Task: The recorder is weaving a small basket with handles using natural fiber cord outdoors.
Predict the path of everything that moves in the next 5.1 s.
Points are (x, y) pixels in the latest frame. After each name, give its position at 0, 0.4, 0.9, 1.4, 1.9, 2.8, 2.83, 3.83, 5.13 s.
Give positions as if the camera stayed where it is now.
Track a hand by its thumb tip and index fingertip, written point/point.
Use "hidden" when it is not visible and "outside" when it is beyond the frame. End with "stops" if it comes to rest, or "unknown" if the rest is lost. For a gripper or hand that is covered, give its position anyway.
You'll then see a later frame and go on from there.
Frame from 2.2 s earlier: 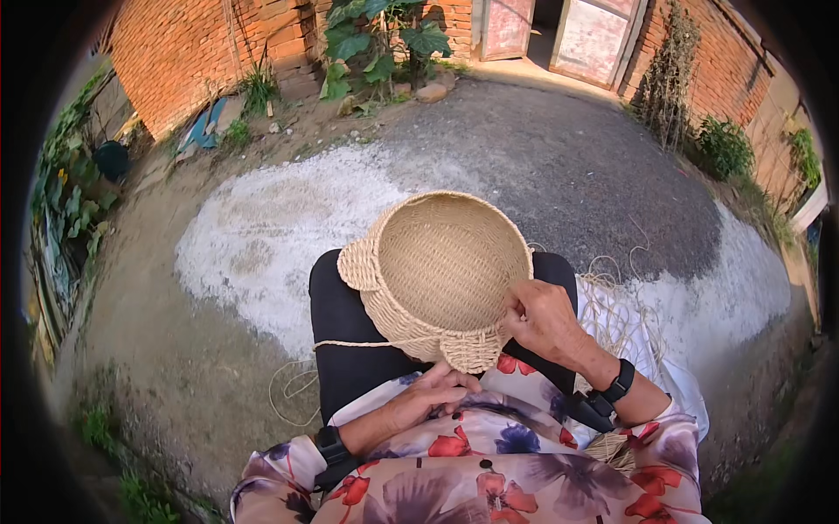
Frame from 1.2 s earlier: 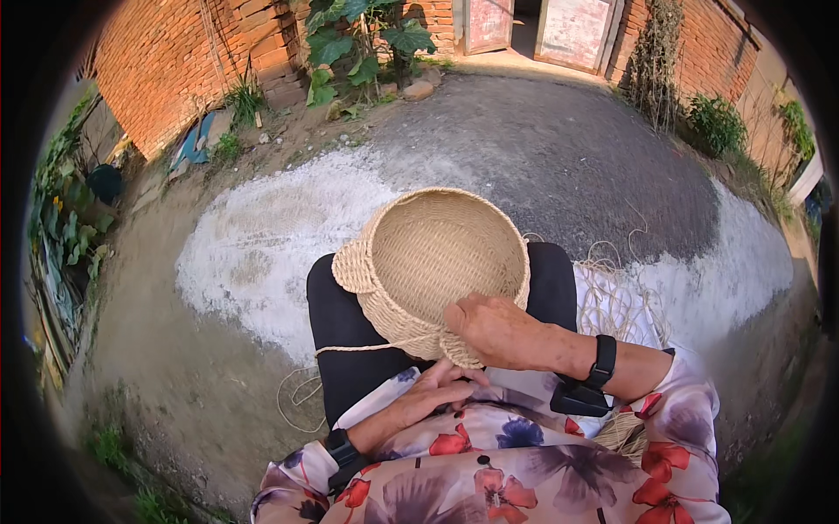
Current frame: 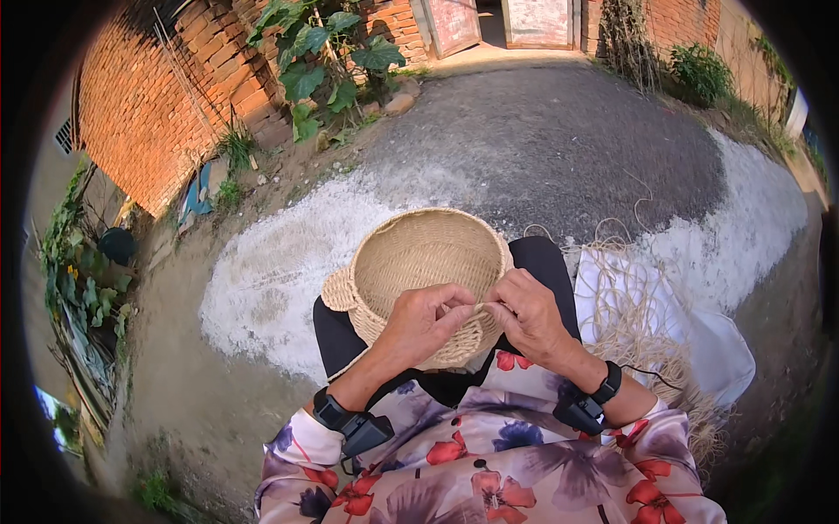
natural fiber weaving cord: (480, 307) (481, 311) (458, 309) (459, 323) (475, 328) (476, 323) (477, 323) (489, 333) (477, 328)
left hand: (467, 313)/(468, 308) (472, 315)/(470, 310) (461, 318)/(453, 309) (452, 327)/(447, 325) (458, 320)/(454, 315) (474, 325)/(468, 320) (472, 322)/(468, 316) (451, 347)/(457, 312) (449, 334)/(447, 326)
right hand: (492, 308)/(499, 304) (494, 313)/(501, 307) (474, 314)/(482, 311) (473, 325)/(479, 320) (487, 343)/(489, 336) (480, 340)/(484, 333) (482, 340)/(486, 334) (497, 335)/(507, 329) (486, 341)/(491, 337)

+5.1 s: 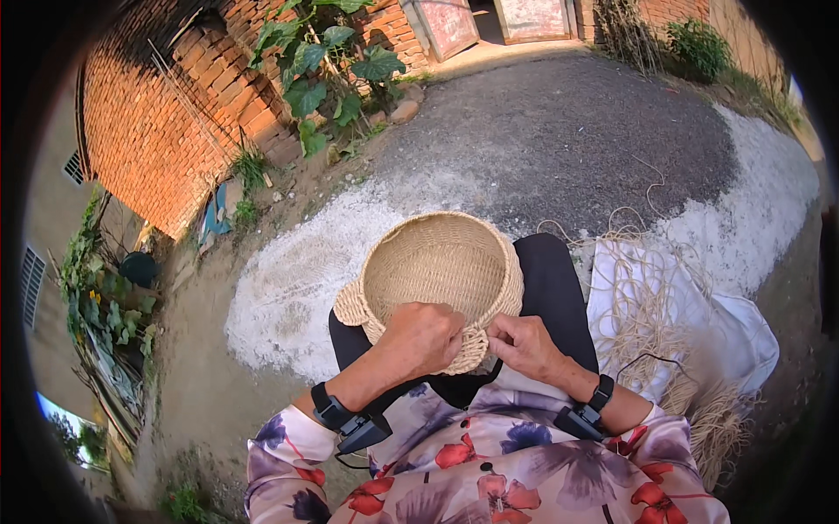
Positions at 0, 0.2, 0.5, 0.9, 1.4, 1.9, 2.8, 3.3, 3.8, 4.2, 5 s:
natural fiber weaving cord: (482, 330) (482, 331) (488, 328) (478, 326) (497, 326) (467, 318) (525, 318) (527, 348) (515, 270) (506, 304) (573, 361)
left hand: (454, 337)/(452, 329) (456, 338)/(452, 332) (483, 315)/(477, 311) (470, 331)/(460, 324) (518, 300)/(512, 295) (443, 311)/(447, 309) (511, 307)/(507, 304) (443, 319)/(447, 310) (438, 336)/(446, 335) (437, 333)/(447, 334) (469, 358)/(477, 331)
right hand: (492, 342)/(498, 338) (493, 344)/(498, 340) (493, 343)/(499, 339) (493, 343)/(498, 340) (495, 341)/(502, 338) (482, 328)/(485, 312) (498, 277)/(491, 283) (466, 341)/(492, 342) (490, 333)/(483, 318) (549, 281)/(549, 274) (646, 220)/(652, 220)

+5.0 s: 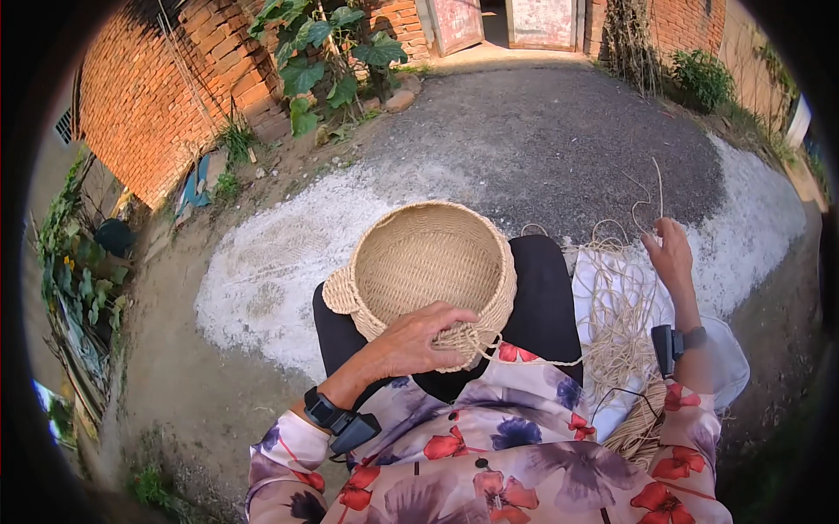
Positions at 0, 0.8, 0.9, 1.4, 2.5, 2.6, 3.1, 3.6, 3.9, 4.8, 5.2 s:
natural fiber weaving cord: (557, 363) (529, 319) (543, 322) (541, 336) (513, 240) (514, 240) (519, 331) (521, 343) (521, 326) (515, 285) (559, 316)
left hand: (460, 352)/(469, 325) (382, 284)/(388, 294) (370, 282)/(378, 290) (457, 355)/(455, 328) (453, 296)/(464, 301) (454, 306)/(461, 305) (451, 325)/(453, 319) (460, 336)/(466, 329) (466, 334)/(463, 328) (470, 324)/(464, 321) (457, 324)/(453, 322)
right hand: (641, 233)/(646, 234) (624, 292)/(628, 282) (657, 300)/(658, 296) (637, 278)/(628, 289) (473, 317)/(473, 325) (478, 321)/(482, 321) (482, 366)/(489, 361) (498, 340)/(500, 337) (488, 325)/(494, 322) (480, 343)/(490, 337) (682, 297)/(685, 299)

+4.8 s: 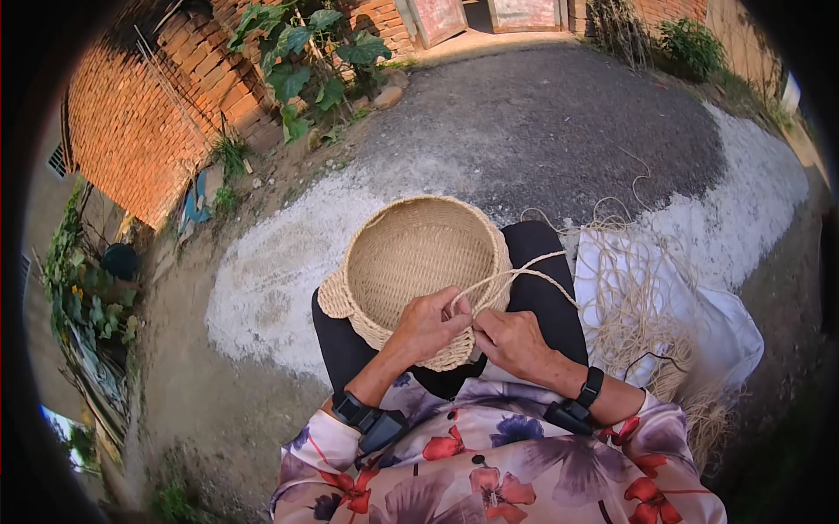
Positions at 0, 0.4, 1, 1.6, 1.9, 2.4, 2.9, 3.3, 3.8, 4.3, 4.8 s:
natural fiber weaving cord: (509, 274) (558, 302) (536, 301) (505, 322) (494, 317) (466, 330) (468, 331) (462, 327) (459, 301) (566, 341) (445, 270)
left hand: (465, 318)/(459, 315) (451, 318)/(446, 317) (452, 321)/(453, 310) (466, 371)/(467, 322) (469, 375)/(461, 327) (465, 371)/(458, 331) (460, 344)/(460, 329) (457, 335)/(463, 325) (416, 336)/(417, 357) (402, 362)/(411, 368) (412, 353)/(427, 342)
right hand: (476, 336)/(486, 330) (688, 273)/(692, 275) (590, 301)/(592, 305) (530, 336)/(525, 305) (498, 317)/(501, 316) (471, 326)/(477, 338) (473, 325)/(481, 337) (468, 321)/(479, 326) (520, 275)/(520, 267) (635, 209)/(627, 204) (463, 319)/(478, 315)

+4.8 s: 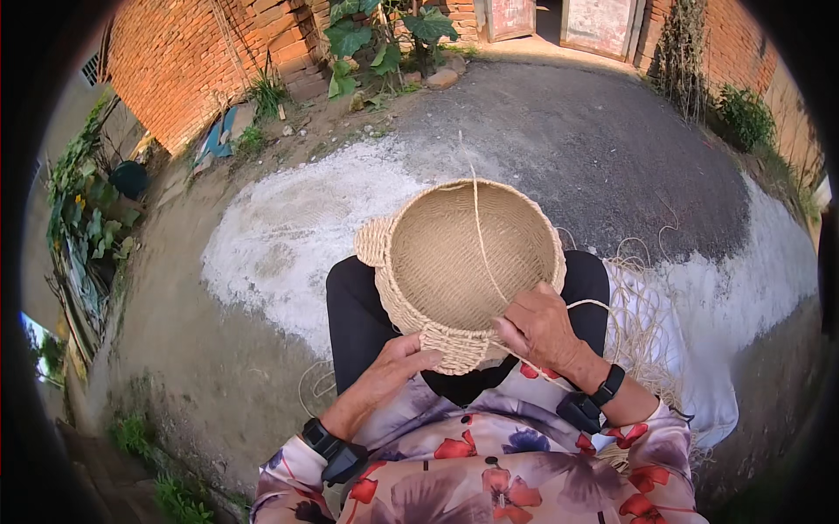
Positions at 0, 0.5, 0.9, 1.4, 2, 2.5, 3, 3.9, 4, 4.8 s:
natural fiber weaving cord: (492, 278) (465, 277) (462, 284) (459, 289) (494, 381) (456, 373) (485, 387) (493, 393) (492, 393) (503, 399)
left hand: (438, 355)/(451, 345) (398, 328)/(409, 315) (419, 353)/(417, 329) (392, 348)/(385, 327) (399, 374)/(415, 377) (409, 382)/(418, 371) (423, 381)/(436, 370) (427, 382)/(436, 365) (426, 381)/(433, 363) (436, 376)/(441, 364)
right hand: (498, 331)/(513, 331) (471, 360)/(466, 348) (482, 370)/(477, 360) (489, 357)/(477, 343) (583, 368)/(584, 358) (482, 381)/(486, 379) (471, 349)/(477, 345) (462, 351)/(469, 350) (461, 350)/(468, 350) (450, 353)/(456, 346)

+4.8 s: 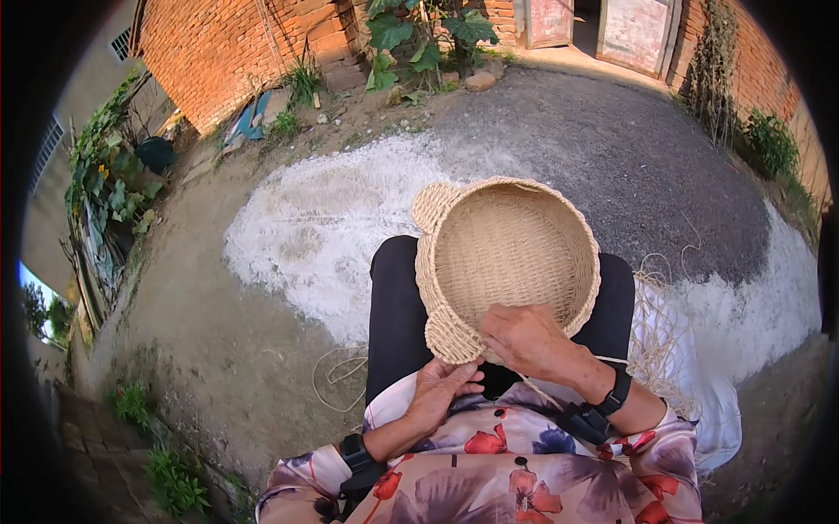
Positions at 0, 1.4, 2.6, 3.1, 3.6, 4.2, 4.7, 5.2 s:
natural fiber weaving cord: (537, 390) (587, 358) (596, 359) (600, 360) (596, 357) (528, 377) (408, 268) (399, 249)
left hand: (470, 364)/(474, 354) (430, 344)/(444, 333) (442, 350)/(442, 313) (442, 346)/(440, 314) (426, 322)/(418, 296) (465, 325)/(466, 321) (328, 237)/(318, 212) (338, 194)/(332, 193)
right hand: (490, 340)/(497, 333) (487, 364)/(474, 348) (479, 331)/(484, 327) (481, 334)/(488, 329) (474, 332)/(484, 324) (495, 341)/(497, 332) (499, 342)/(495, 335) (501, 344)/(506, 347)

